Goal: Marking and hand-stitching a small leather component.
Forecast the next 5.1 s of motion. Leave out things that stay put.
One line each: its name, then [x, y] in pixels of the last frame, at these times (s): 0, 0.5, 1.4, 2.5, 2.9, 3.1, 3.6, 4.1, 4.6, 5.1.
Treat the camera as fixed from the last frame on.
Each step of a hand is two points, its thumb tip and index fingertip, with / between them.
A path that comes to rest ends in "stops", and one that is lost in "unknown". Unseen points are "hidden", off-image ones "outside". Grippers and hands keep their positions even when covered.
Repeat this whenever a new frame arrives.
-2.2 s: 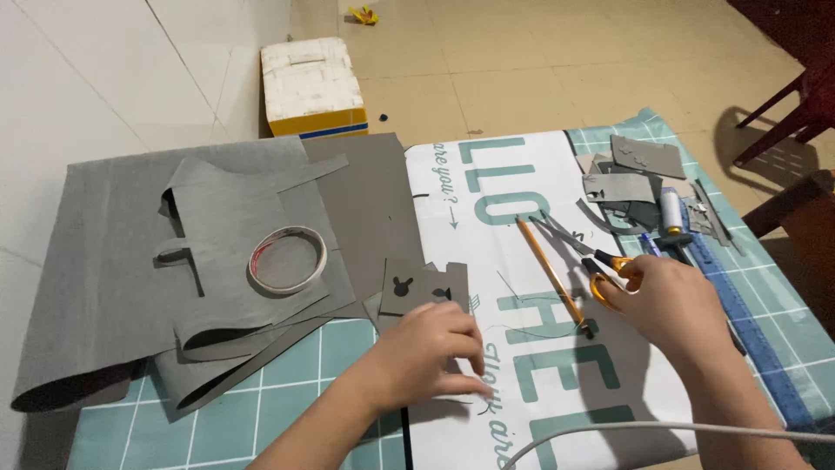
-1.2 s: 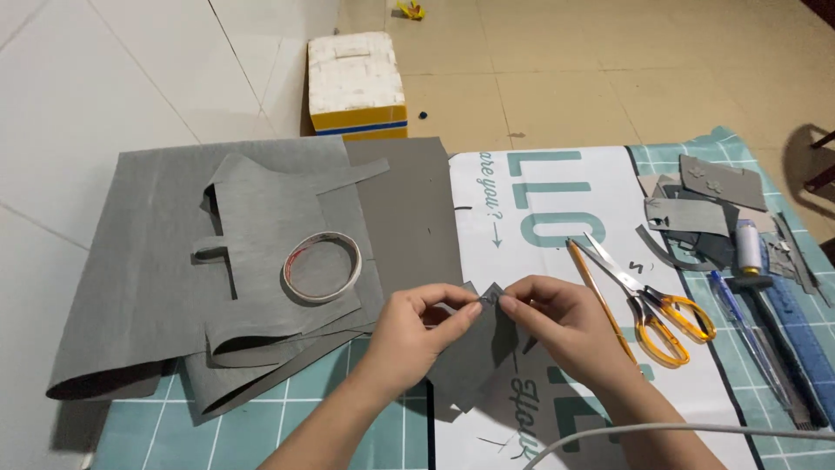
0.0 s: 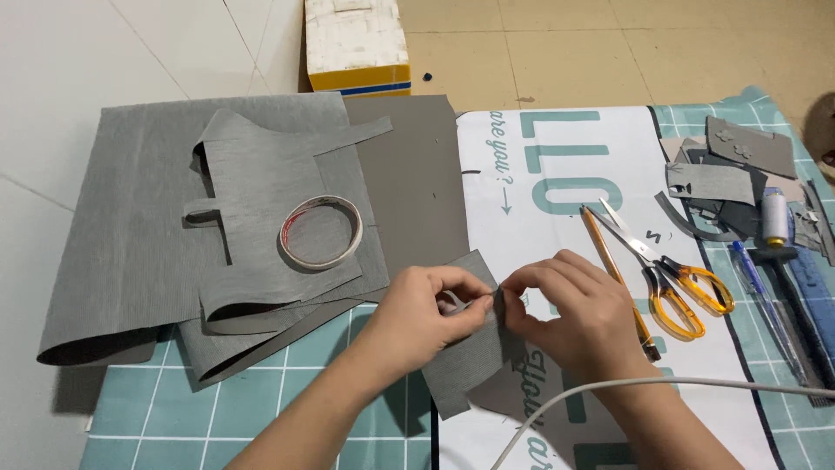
small gray leather piece with black motifs: [466, 342] [477, 348] [468, 275] [459, 287] [462, 286] [464, 280] [455, 267] stops
blue ballpoint pen: [768, 311] [768, 311] [768, 311] outside outside [709, 249] [569, 213] [581, 226] [571, 258] [559, 260]
left hand: [486, 310]/[489, 310] [485, 318]/[493, 308] [490, 311]/[484, 305] [468, 315]/[459, 263] [467, 309]/[467, 268] [473, 299]/[477, 274] [469, 305]/[486, 296] [454, 305]/[471, 306] [461, 303]/[476, 294] [459, 303]/[474, 298]
right hand: [514, 282]/[508, 285] [597, 233]/[598, 244] [711, 277]/[718, 268] outside outside/[743, 299] [767, 217]/[687, 276] [622, 191]/[560, 215] [528, 240]/[545, 232] [505, 271]/[527, 291] [498, 276]/[521, 296]

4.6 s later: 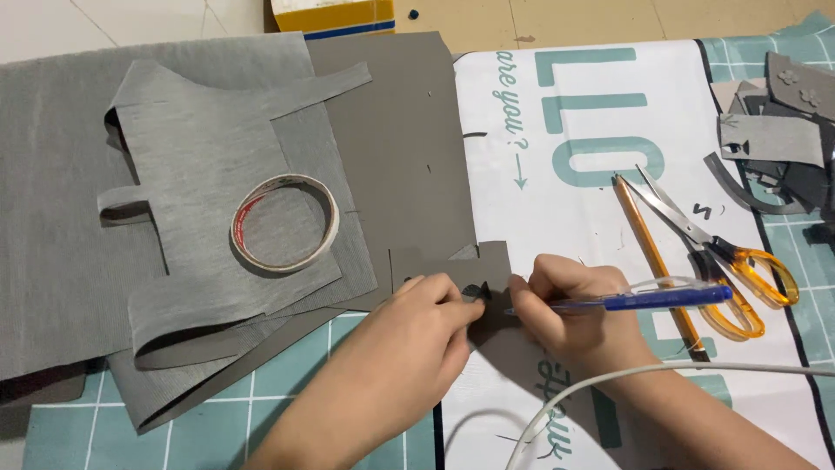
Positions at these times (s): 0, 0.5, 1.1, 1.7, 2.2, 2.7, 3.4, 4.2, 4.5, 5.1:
right hand: [517, 290]/[546, 318] [508, 294]/[538, 324] [507, 295]/[535, 322] [512, 296]/[538, 326] [508, 299]/[535, 325] [502, 282]/[532, 308] [521, 294]/[546, 323] [516, 286]/[545, 321] [524, 290]/[546, 324] [520, 299]/[549, 327]

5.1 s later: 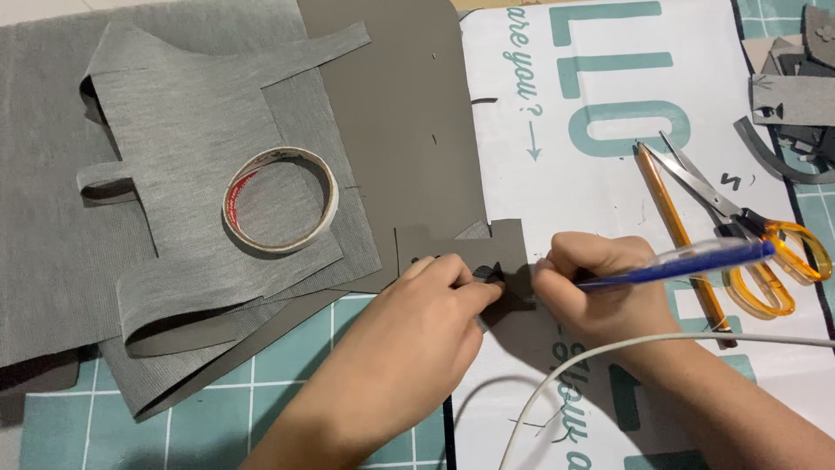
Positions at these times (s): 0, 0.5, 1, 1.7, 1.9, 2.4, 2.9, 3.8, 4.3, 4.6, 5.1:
small gray leather piece with black motifs: [463, 264] [464, 264] [466, 265] [466, 265] [466, 266] [480, 297] [463, 326] [473, 378] [432, 417] stops
blue ballpoint pen: [655, 272] [659, 279] [663, 280] [662, 279] [665, 275] outside outside outside stops
threaded sewing needle: hidden hidden hidden hidden hidden hidden hidden [550, 450] [565, 394] [629, 443] [614, 409]
left hand: [467, 326]/[497, 306] [468, 327]/[498, 301] [472, 331]/[502, 302] [471, 329]/[501, 301] [468, 330]/[499, 301] [468, 325]/[484, 306] [477, 343]/[448, 235] [497, 331]/[503, 320] [550, 400]/[566, 390] outside/[634, 458] [604, 440]/[593, 433]
right hand: [536, 274]/[568, 304] [544, 264]/[570, 299] [547, 264]/[577, 299] [549, 263]/[577, 297] [547, 264]/[577, 302] [814, 172]/[817, 232] outside outside/[551, 466] [583, 438]/[596, 450] [612, 425]/[560, 385] [622, 421]/[616, 395]

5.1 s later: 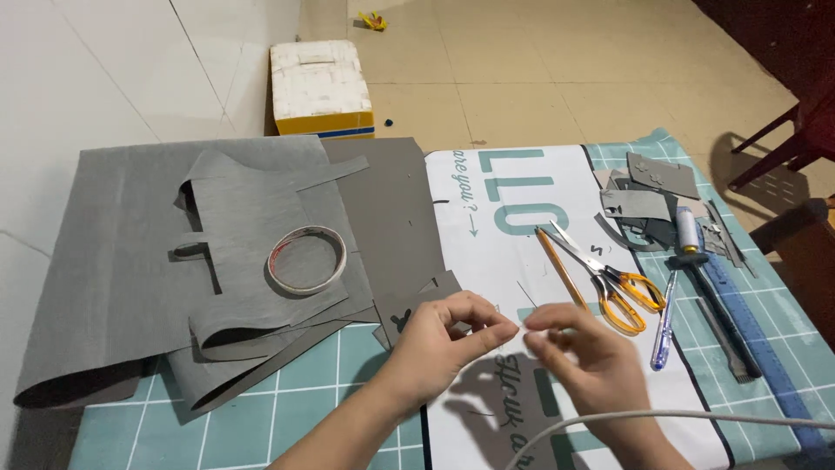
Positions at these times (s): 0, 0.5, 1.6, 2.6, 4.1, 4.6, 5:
small gray leather piece with black motifs: [419, 305] [419, 305] [419, 305] hidden [433, 306] [451, 299] [472, 268]
threaded sewing needle: [521, 329] [507, 326] [493, 343] [499, 329] [571, 265] [510, 266] [533, 242]
left hand: [511, 332]/[509, 339] [502, 335]/[496, 340] [485, 337]/[484, 345] [494, 320]/[492, 321] [449, 315]/[431, 273] [455, 282]/[436, 272] [494, 307]/[477, 273]
right hand: [529, 343]/[526, 332] [518, 337]/[520, 335] [500, 355]/[503, 353] [531, 356]/[515, 365] [588, 249]/[590, 282] [485, 299]/[528, 291] [499, 282]/[531, 276]

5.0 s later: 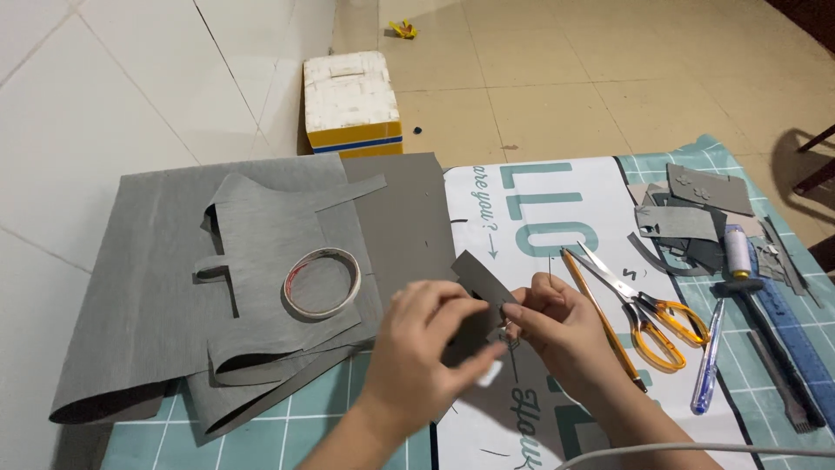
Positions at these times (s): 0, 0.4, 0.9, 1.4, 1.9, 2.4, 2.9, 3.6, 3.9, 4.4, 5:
small gray leather piece with black motifs: [478, 303] [464, 323] [473, 350] [476, 352] [477, 354] [476, 352] [477, 316] [472, 309] [474, 310] [476, 309] [482, 313]
threaded sewing needle: [549, 270] [547, 290] [505, 308] [495, 322] [495, 322] [495, 321] [490, 322] hidden hidden hidden hidden
left hand: [501, 347]/[483, 308] [469, 328]/[479, 309] [467, 322]/[472, 307] [470, 323]/[475, 306] [471, 324]/[476, 307] [472, 326]/[476, 307] [462, 337]/[465, 320] stops
right hand: [512, 313]/[548, 307] [569, 287]/[562, 328] [517, 319]/[510, 314] [500, 331]/[505, 333] [502, 332]/[505, 333] [501, 330]/[506, 330] [498, 334]/[496, 331] [502, 345]/[498, 324] [502, 346]/[499, 321] [508, 343]/[504, 321] [514, 344]/[510, 326]

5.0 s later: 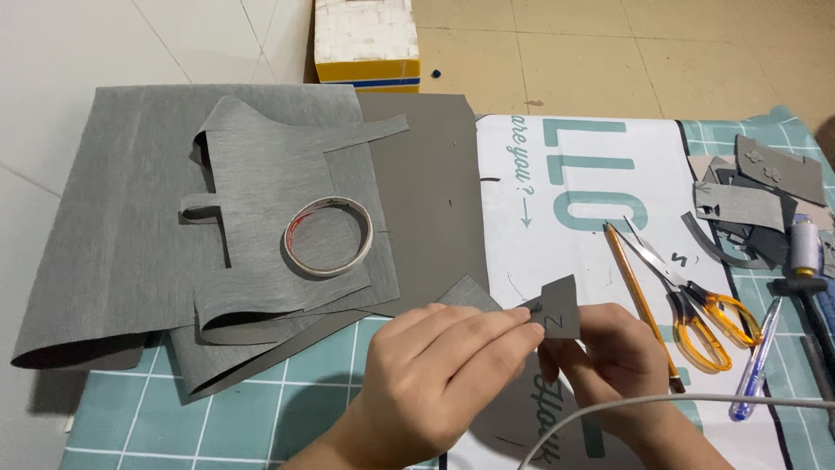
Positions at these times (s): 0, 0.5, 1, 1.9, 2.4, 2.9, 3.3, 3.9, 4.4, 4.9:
small gray leather piece with black motifs: [538, 316] [539, 315] [542, 316] [541, 312] [545, 320] [546, 324] [548, 326] [551, 328] [545, 313] [532, 317]
left hand: [528, 354]/[532, 332] [531, 353]/[530, 333] [533, 352]/[533, 332] [541, 359]/[544, 337] [534, 364]/[544, 343] [543, 365]/[537, 351] [544, 368]/[542, 352] [550, 369]/[548, 354] [540, 348]/[537, 334] [517, 342]/[525, 331]
right hand: [556, 346]/[556, 327] [555, 350]/[560, 323] [557, 347]/[561, 328] [558, 350]/[565, 331] [550, 356]/[561, 335] [553, 367]/[563, 339] [560, 368]/[574, 340] [564, 366]/[577, 347] [559, 356]/[560, 335] [538, 347]/[533, 329]

